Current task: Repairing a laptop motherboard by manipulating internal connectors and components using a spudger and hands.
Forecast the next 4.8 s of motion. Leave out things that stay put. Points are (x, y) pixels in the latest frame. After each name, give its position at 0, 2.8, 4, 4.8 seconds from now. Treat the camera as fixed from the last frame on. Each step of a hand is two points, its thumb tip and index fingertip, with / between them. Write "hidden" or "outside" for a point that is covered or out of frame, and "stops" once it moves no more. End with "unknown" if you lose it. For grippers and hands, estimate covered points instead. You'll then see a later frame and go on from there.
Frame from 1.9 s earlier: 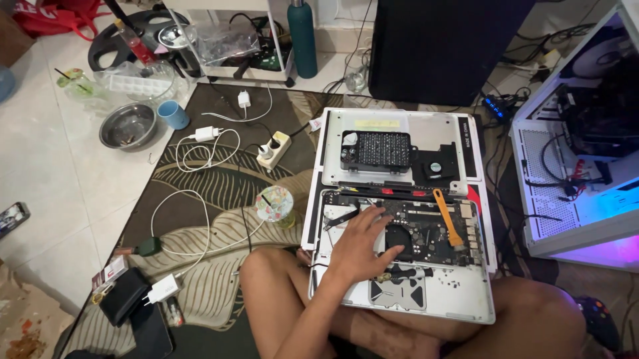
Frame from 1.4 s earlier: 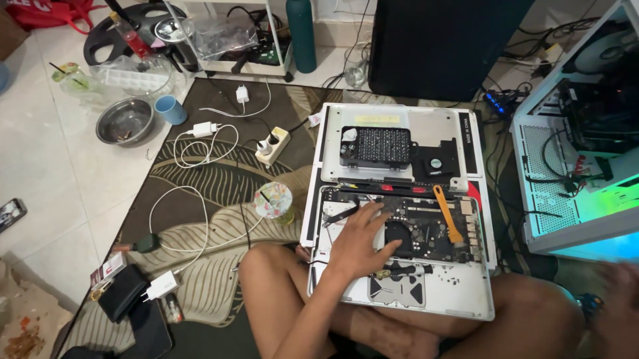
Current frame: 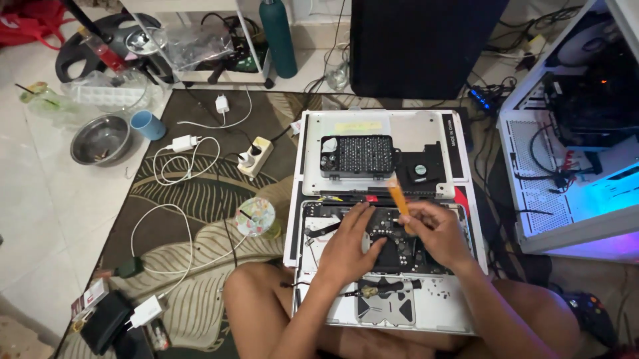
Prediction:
small orange brush: (400, 203) (400, 240) (395, 238) (401, 229)

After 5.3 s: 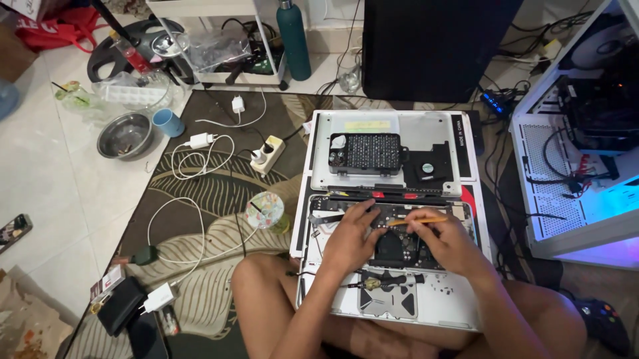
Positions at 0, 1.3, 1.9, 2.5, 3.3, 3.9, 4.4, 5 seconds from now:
small orange brush: (416, 221) (474, 219) (474, 224) (465, 226) (455, 222) (448, 235) (423, 219) (435, 224)
left hand: (382, 233)/(378, 213) (383, 232)/(383, 219) (384, 234)/(384, 220) (383, 233)/(384, 221) (384, 232)/(382, 219) (388, 232)/(389, 208) (391, 225)/(393, 209) (392, 230)/(395, 215)
right hand: (415, 226)/(405, 224) (465, 220)/(459, 231) (466, 220)/(461, 235) (454, 222)/(455, 242) (444, 221)/(443, 233) (439, 231)/(435, 239) (418, 219)/(419, 235) (431, 220)/(425, 228)

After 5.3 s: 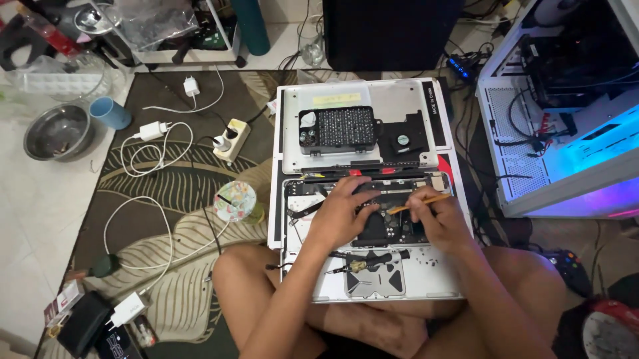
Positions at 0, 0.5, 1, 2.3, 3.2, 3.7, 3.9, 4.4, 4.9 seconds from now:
small orange brush: (418, 203) (420, 214) (416, 217) (421, 209) (443, 202) (454, 198) (455, 192) stops
right hand: (411, 199)/(408, 214) (411, 209)/(414, 229) (408, 216)/(413, 236) (413, 206)/(411, 219) (435, 196)/(432, 207) (446, 190)/(443, 201) (448, 190)/(445, 187) (453, 187)/(452, 203) (454, 186)/(451, 192)

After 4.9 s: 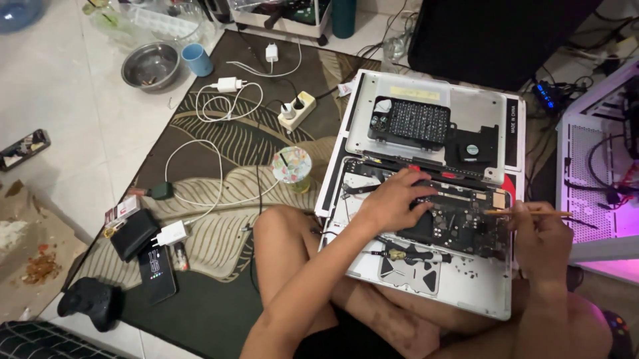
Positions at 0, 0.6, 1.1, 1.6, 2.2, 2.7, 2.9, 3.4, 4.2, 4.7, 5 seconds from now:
small orange brush: (526, 212) (526, 214) (516, 215) (511, 211) (514, 214) (513, 214) (511, 212) (517, 214) (488, 215) stops
right hand: (521, 206)/(515, 211) (518, 210)/(511, 213) (505, 212)/(498, 213) (500, 210)/(492, 212) (506, 208)/(494, 217) (508, 207)/(496, 214) (505, 207)/(495, 213) (507, 207)/(498, 217) (479, 210)/(471, 219) (478, 209)/(468, 222) (486, 209)/(473, 221)

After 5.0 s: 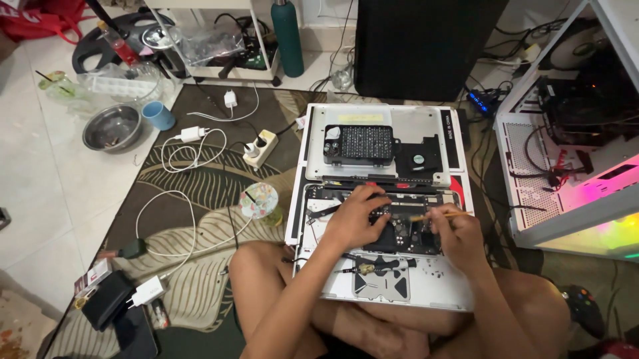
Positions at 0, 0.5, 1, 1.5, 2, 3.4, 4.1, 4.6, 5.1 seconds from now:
small orange brush: (437, 215) (447, 213) (459, 207) (455, 209) (465, 208) (466, 208) (463, 209) (461, 210) (426, 217)
left hand: (385, 220)/(389, 203) (384, 221)/(388, 204) (383, 221)/(387, 205) (379, 216)/(383, 203) (334, 194)/(333, 182) (370, 234)/(376, 228) (380, 210)/(378, 193) (384, 213)/(383, 205) (361, 209)/(376, 192)
right hand: (434, 210)/(427, 224) (441, 207)/(434, 218) (451, 205)/(443, 214) (448, 205)/(442, 212) (459, 203)/(451, 210) (456, 203)/(453, 203) (450, 207)/(447, 207) (454, 205)/(449, 209) (421, 223)/(415, 210)

